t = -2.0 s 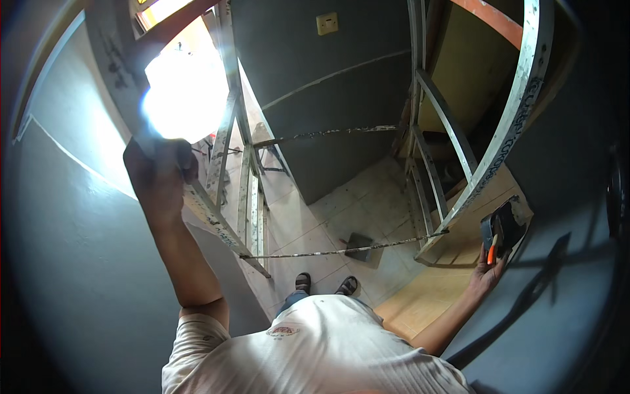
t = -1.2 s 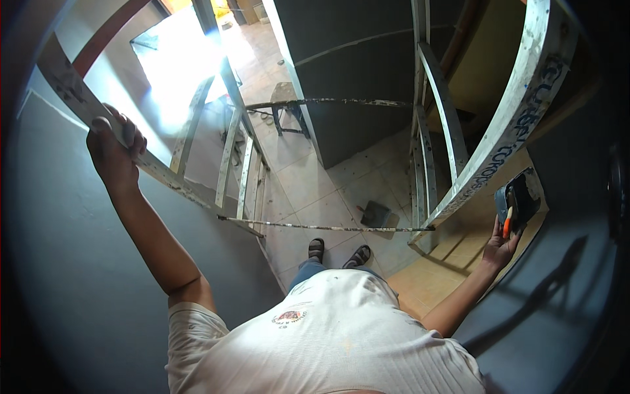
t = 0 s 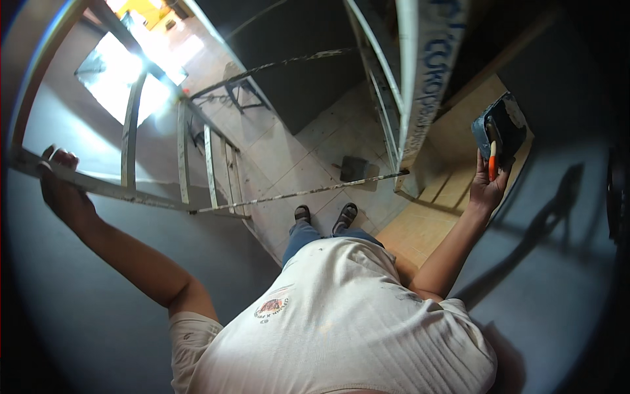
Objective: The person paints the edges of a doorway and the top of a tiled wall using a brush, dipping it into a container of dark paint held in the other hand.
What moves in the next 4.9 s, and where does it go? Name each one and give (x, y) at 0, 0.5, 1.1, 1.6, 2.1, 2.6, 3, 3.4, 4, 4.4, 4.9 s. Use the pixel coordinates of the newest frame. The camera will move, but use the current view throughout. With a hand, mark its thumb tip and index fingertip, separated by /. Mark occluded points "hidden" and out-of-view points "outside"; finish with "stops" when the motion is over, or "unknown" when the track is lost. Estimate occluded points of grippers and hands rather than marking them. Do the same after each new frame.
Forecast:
dark plastic paint container: (499, 128) (510, 154) (518, 146) (524, 138) (536, 125) (517, 94) (497, 59) (480, 29) outside outside outside
paintbrush with orange-tipped handle: (493, 148) (498, 170) (497, 168) (506, 157) (512, 151) (497, 131) (492, 91) (486, 66) (441, 14) (435, 5) outside
left hand: (41, 165)/(54, 149) (442, 99)/(404, 32) outside (397, 25)/(373, 4) (374, 194)/(336, 155) (186, 251)/(175, 227) (209, 242)/(182, 230) (236, 240)/(200, 231) (219, 265)/(202, 262) (213, 268)/(198, 266) (228, 253)/(193, 275)
right hand: (511, 164)/(506, 146) (518, 189)/(513, 170) (521, 182)/(520, 169) (528, 176)/(526, 162) (541, 173)/(541, 158) (526, 133)/(528, 118) (514, 90)/(511, 78) (506, 61)/(494, 51) outside outside outside

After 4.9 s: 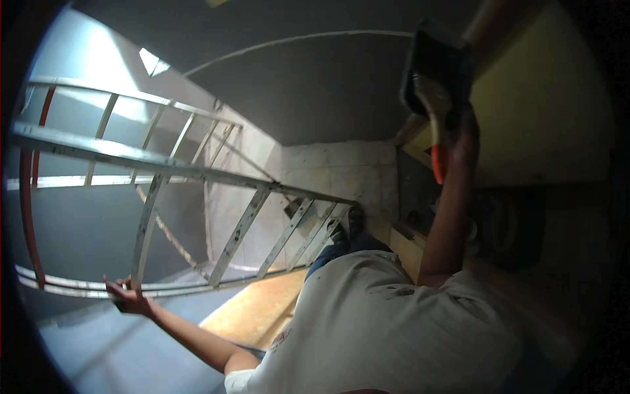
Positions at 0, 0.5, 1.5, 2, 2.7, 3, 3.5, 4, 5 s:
dark plastic paint container: (437, 74) (441, 158) (411, 273) (240, 365) (327, 326) (334, 319) (322, 320) (332, 326) (324, 324)
paintbrush with orange-tipped handle: (434, 120) (422, 202) (351, 299) (173, 366) outside outside (312, 391) (293, 375) (328, 392)
left hand: (120, 274)/(105, 275) (153, 242)/(142, 221) (407, 224)/(448, 257) (224, 357)/(254, 372) (371, 312)/(335, 350) (381, 297)/(352, 337) (376, 300)/(346, 337) (378, 300)/(348, 337) (359, 304)/(350, 334)
right hand: (470, 113)/(456, 96) (460, 195)/(453, 178) (347, 348)/(389, 344) (161, 351)/(181, 378) (286, 379)/outside (317, 390)/outside (287, 371)/(297, 378) (282, 357)/(284, 371) (307, 393)/outside

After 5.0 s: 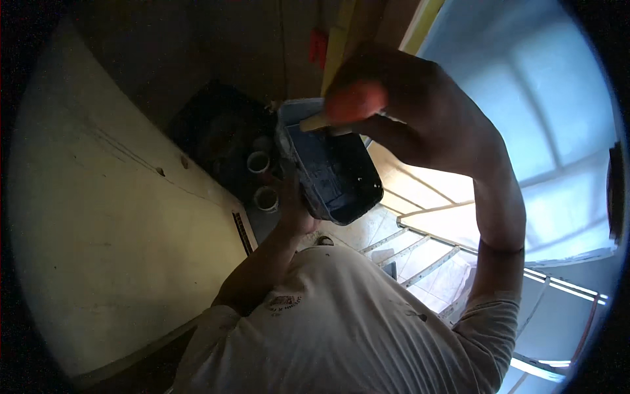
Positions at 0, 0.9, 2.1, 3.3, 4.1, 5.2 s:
dark plastic paint container: (330, 164) (328, 154) (295, 137) (308, 143) (314, 137) (289, 175)
paintbrush with orange-tipped handle: (335, 115) (280, 89) (322, 108) (359, 147) (413, 168) (390, 183)
left hand: (290, 164)/(319, 141) (267, 160)/(307, 127) (308, 178)/(262, 147) (320, 179)/(278, 142) (278, 143)/(300, 120) (261, 194)/(297, 169)
right hand: (354, 122)/(342, 94) (295, 108)/(293, 85) (316, 133)/(319, 109) (367, 166)/(345, 139) (408, 179)/(412, 171) (394, 175)/(410, 169)

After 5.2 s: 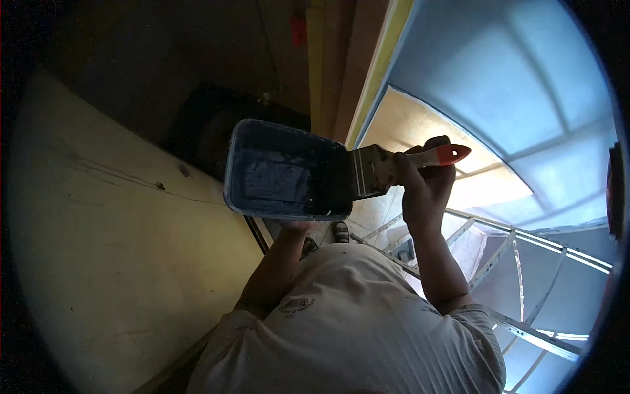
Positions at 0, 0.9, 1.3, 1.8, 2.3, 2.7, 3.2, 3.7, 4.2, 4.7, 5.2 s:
dark plastic paint container: (288, 170) (286, 162) (288, 159) (292, 139) (294, 144) hidden hidden hidden hidden hidden hidden
paintbrush with orange-tipped handle: (396, 167) (420, 163) (434, 160) (384, 215) (407, 144) (568, 47) hidden hidden hidden hidden hidden
left hand: (262, 195)/(296, 163) (267, 196)/(292, 165) (311, 194)/(292, 168) (312, 165)/(284, 153) (277, 168)/(283, 140) unknown
right hand: (399, 158)/(415, 150) (435, 151)/(454, 143) (446, 150)/(463, 141) (374, 229)/(377, 207) (425, 144)/(417, 136) unknown

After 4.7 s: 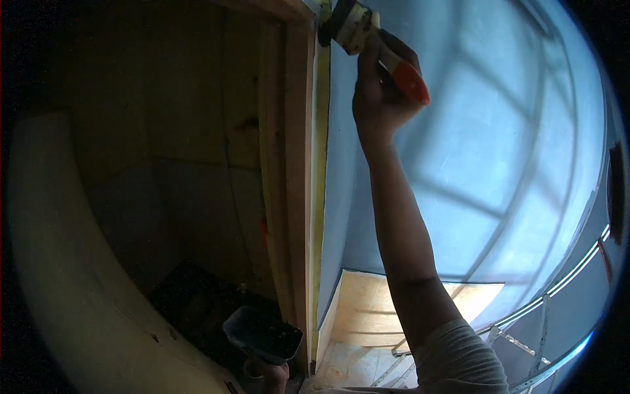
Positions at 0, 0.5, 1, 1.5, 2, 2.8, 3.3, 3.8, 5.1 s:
paintbrush with orange-tipped handle: (372, 44) (368, 66) (370, 64) (362, 85) (372, 95) (378, 66) (380, 56) (369, 65) (380, 66)
right hand: (369, 47)/(381, 39) (358, 66)/(370, 58) (366, 67)/(378, 59) (352, 82)/(367, 71) (362, 90)/(373, 83) (371, 63)/(384, 54) (373, 53)/(387, 46) (360, 64)/(373, 56) (374, 69)/(388, 61)

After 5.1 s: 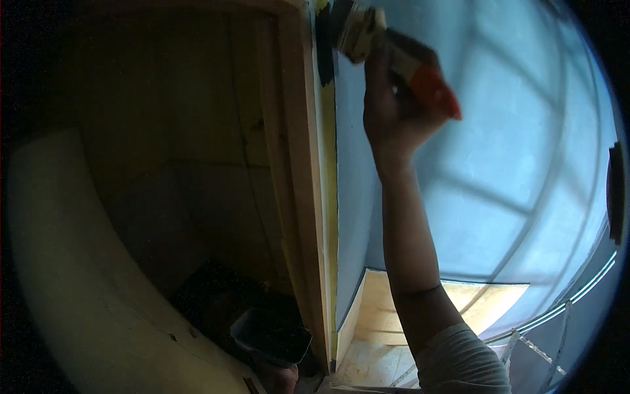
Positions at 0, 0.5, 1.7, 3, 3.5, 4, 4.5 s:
paintbrush with orange-tipped handle: (384, 51) (362, 134) (361, 190) (358, 218) (353, 221) (346, 241) (347, 263)
right hand: (376, 54)/(392, 44) (357, 129)/(368, 118) (349, 181)/(364, 170) (342, 220)/(359, 206) (346, 232)/(360, 217) (344, 244)/(353, 236) (350, 269)/(352, 263)

